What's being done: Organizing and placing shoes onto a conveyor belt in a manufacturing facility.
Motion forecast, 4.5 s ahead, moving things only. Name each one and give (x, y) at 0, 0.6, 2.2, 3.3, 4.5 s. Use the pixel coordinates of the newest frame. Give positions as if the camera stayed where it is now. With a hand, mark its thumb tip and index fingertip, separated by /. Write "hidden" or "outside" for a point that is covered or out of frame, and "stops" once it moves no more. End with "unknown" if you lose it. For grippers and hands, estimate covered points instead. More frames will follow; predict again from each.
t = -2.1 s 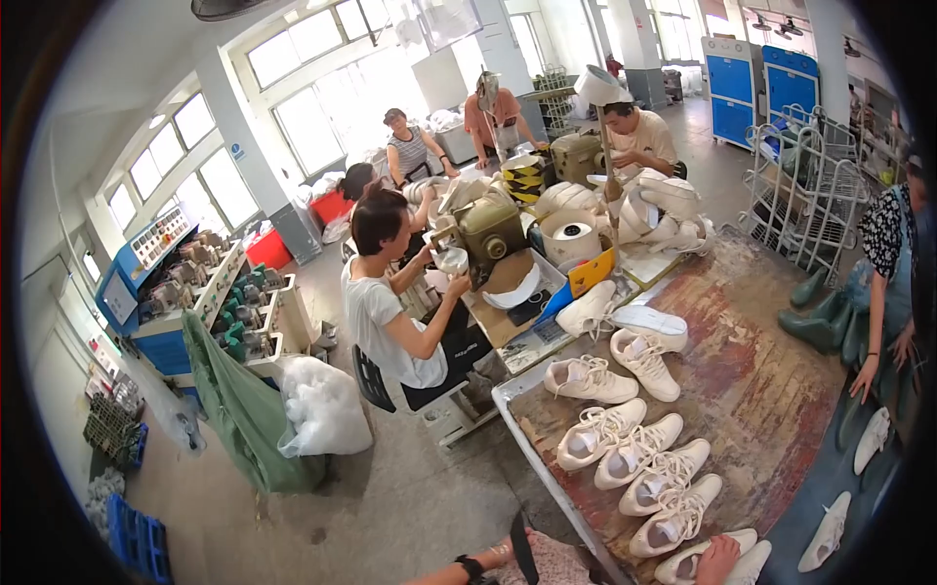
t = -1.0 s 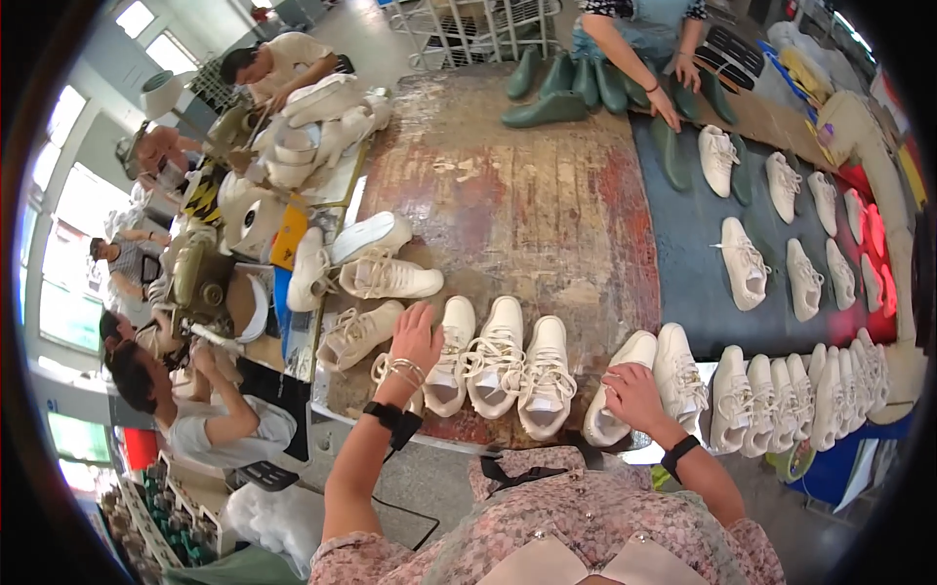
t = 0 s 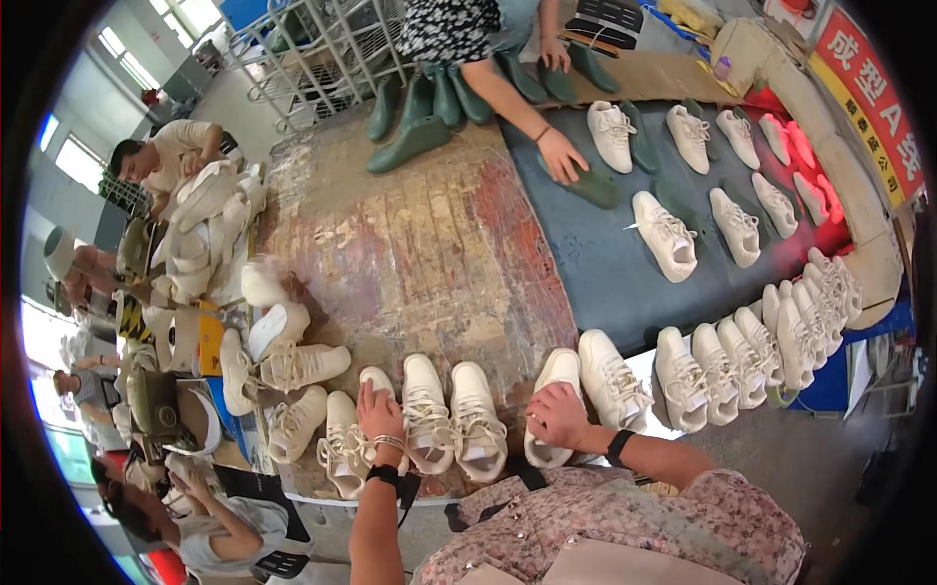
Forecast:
white lace-up sneaker: (263, 282) (263, 282) (496, 228) (530, 149) (556, 158)
left hand: (392, 406)/(390, 396) (388, 400)/(374, 388) (390, 411)/(390, 406) (393, 415)/(390, 408) (354, 415)/(353, 408)
right hand: (533, 421)/(534, 415) (536, 413)/(534, 407) (518, 291)/(515, 282) (550, 183)/(552, 191) (514, 425)/(512, 398)

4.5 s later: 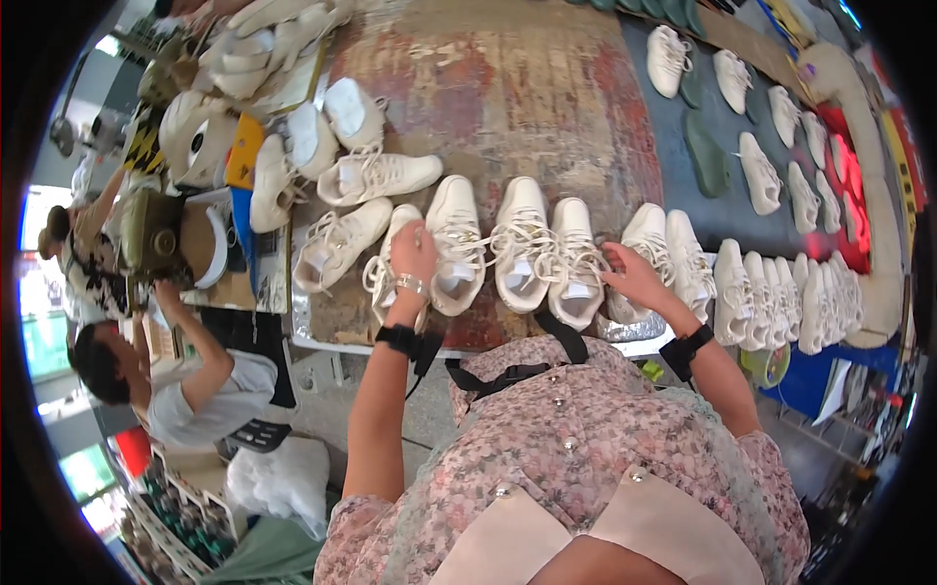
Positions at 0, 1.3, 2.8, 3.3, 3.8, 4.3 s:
white lace-up sneaker: (455, 246) (654, 133) (723, 170) stops
white lace-up sneaker: (354, 116) (354, 116) (354, 116) (354, 116) (348, 107) (564, 93)
white lace-up sneaker: (271, 184) (271, 184) (271, 184) (271, 184) (274, 173) (382, 97)
left hand: (427, 232)/(425, 225) (628, 198)/(629, 173) (473, 311)/(469, 299) (295, 208)/(262, 188) (294, 205)/(257, 184) (374, 121)/(371, 117)
right hand: (604, 276)/(604, 249) (658, 199)/(658, 177) (530, 252)/(515, 230) (547, 231)/(533, 210) (354, 142)/(368, 104) (608, 99)/(572, 102)

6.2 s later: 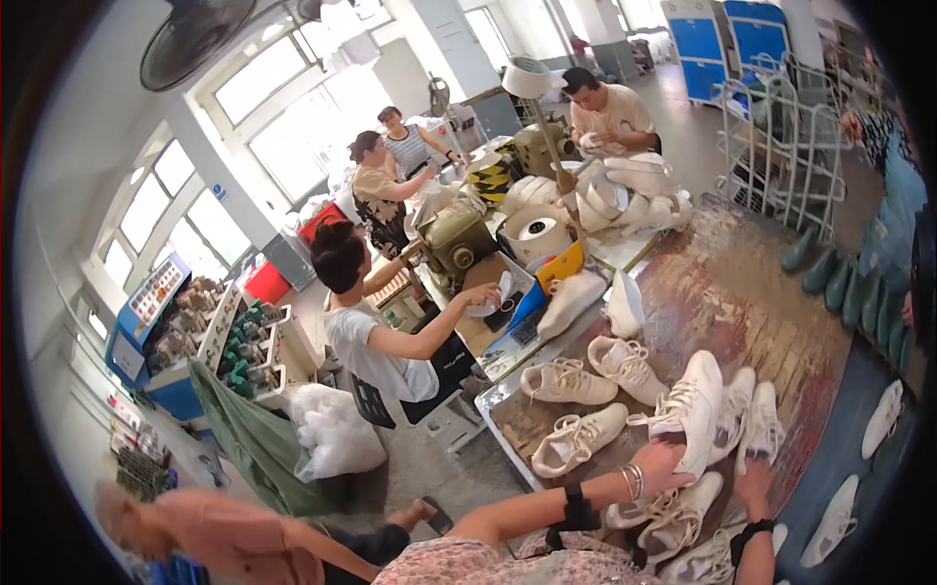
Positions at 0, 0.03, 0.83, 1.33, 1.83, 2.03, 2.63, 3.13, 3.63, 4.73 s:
white lace-up sneaker: (733, 411) (733, 411) (733, 411) (733, 411) (733, 411) (733, 411) (721, 391) (729, 394) stops
white lace-up sneaker: (691, 409) (690, 412) (820, 493) (784, 446) stops
white lace-up sneaker: (625, 303) (625, 303) (625, 303) (625, 303) (598, 305) (623, 296) (682, 377) stops
white lace-up sneaker: (571, 303) (571, 303) (571, 303) (571, 303) (571, 303) (571, 303) (571, 303) (570, 296) (582, 295) (671, 437)
left hand: (689, 480)/(674, 463) (689, 482)/(673, 465) (723, 531)/(745, 509) (641, 433)/(645, 413) (584, 307)/(587, 323) (614, 301)/(605, 302) (674, 434)/(692, 414) (573, 317)/(552, 305) (577, 320)/(570, 314) (650, 457)/(653, 421)
right hand: (741, 478)/(749, 464) (739, 478)/(747, 463) (803, 526)/(815, 516) (781, 476)/(788, 462) (791, 564)/(791, 561) (769, 536)/(772, 531) (696, 442)/(706, 432) (724, 519)/(732, 503) (706, 490)/(708, 478) (728, 543)/(729, 534)

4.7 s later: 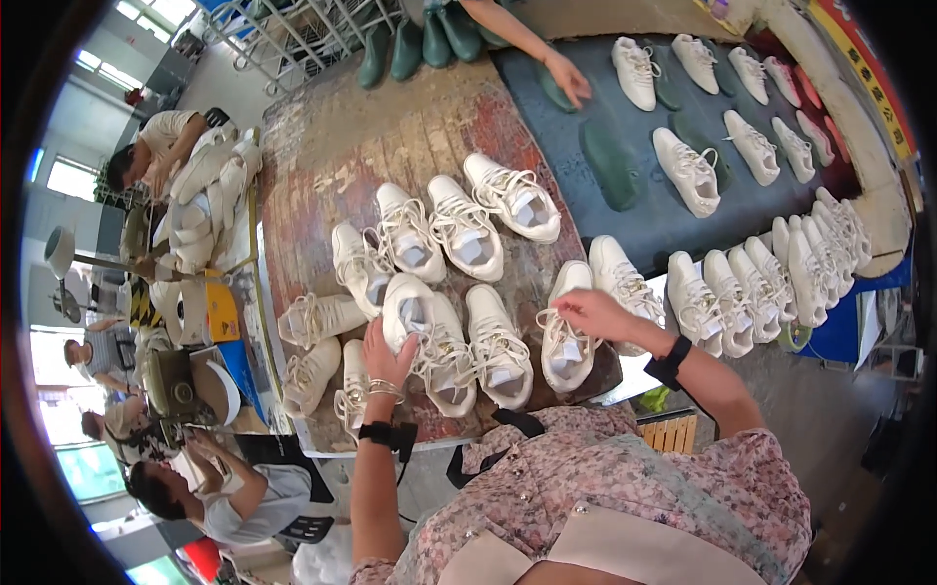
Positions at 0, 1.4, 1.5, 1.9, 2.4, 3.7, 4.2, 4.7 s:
white lace-up sneaker: (464, 227) (464, 227) (464, 227) (466, 228) (537, 195) (641, 162) stops
white lace-up sneaker: (512, 196) (537, 85) (532, 82) (558, 83) stops
white lace-up sneaker: (407, 314) (404, 327) (408, 322) (409, 308) (408, 314) (419, 301) (424, 305) (429, 296)
white lace-up sneaker: hidden hidden hidden hidden hidden (326, 220) (339, 199) (523, 230)
left hand: (415, 343)/(382, 322) (417, 357)/(381, 343) (420, 353)/(383, 339) (425, 329)/(387, 324) (420, 330)/(386, 324) (444, 322)/(406, 312) (447, 324)/(411, 310) (441, 310)/(409, 302)
right hand: (564, 314)/(556, 306) (541, 74)/(562, 63) (532, 86)/(536, 69) (489, 252)/(491, 234) (564, 216)/(562, 216) (320, 257)/(318, 206) (343, 179)/(345, 178) (558, 224)/(541, 223)

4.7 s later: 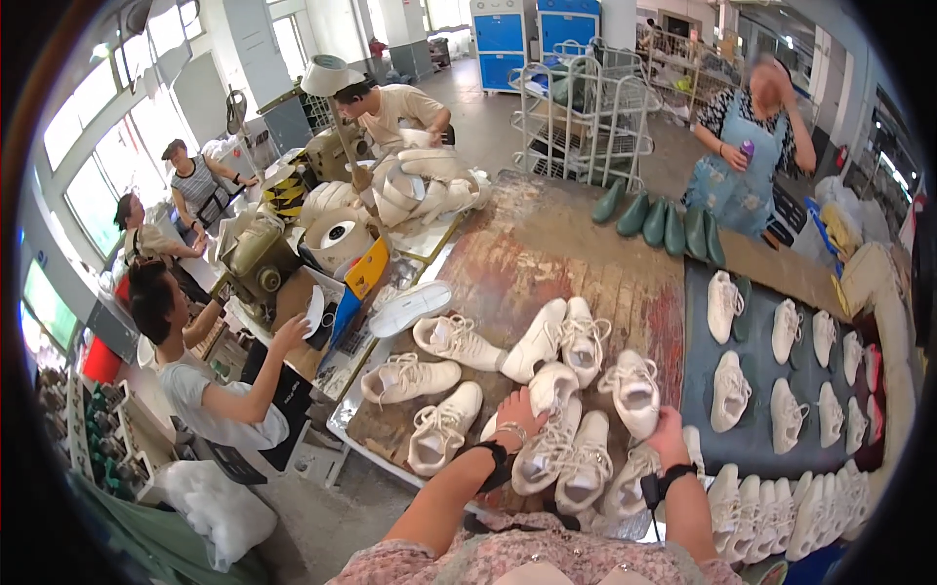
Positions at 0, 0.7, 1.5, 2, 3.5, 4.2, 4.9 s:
white lace-up sneaker: (548, 395) (534, 402) (532, 399) (534, 403) (575, 337) (546, 439) (556, 436)
white lace-up sneaker: (634, 392) (622, 384) (619, 384) (622, 387) (633, 395) (597, 432) (596, 455)
left hand: (547, 411)/(526, 390) (535, 439)/(519, 399) (536, 441)/(515, 394) (533, 442)/(518, 397) (581, 365)/(541, 330) (539, 479)/(510, 439) (543, 486)/(555, 464)
right hand: (661, 401)/(649, 394) (622, 414)/(634, 386) (619, 417)/(633, 387) (621, 421)/(637, 393) (654, 419)/(657, 405) (617, 463)/(620, 449) (621, 473)/(621, 457)

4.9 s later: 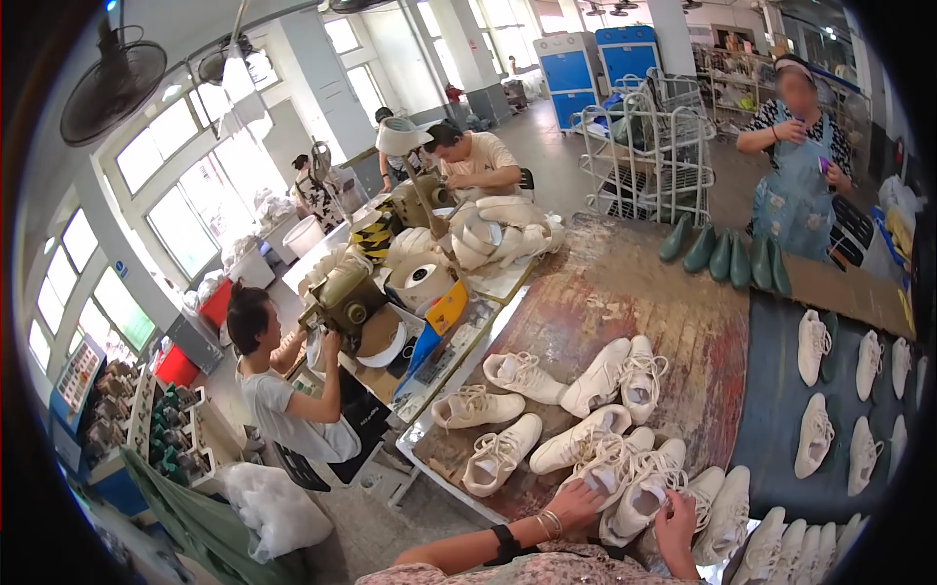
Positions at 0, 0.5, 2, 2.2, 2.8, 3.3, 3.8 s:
left hand: (591, 516)/(606, 495) (604, 513)/(640, 500) (615, 529)/(631, 503) stops

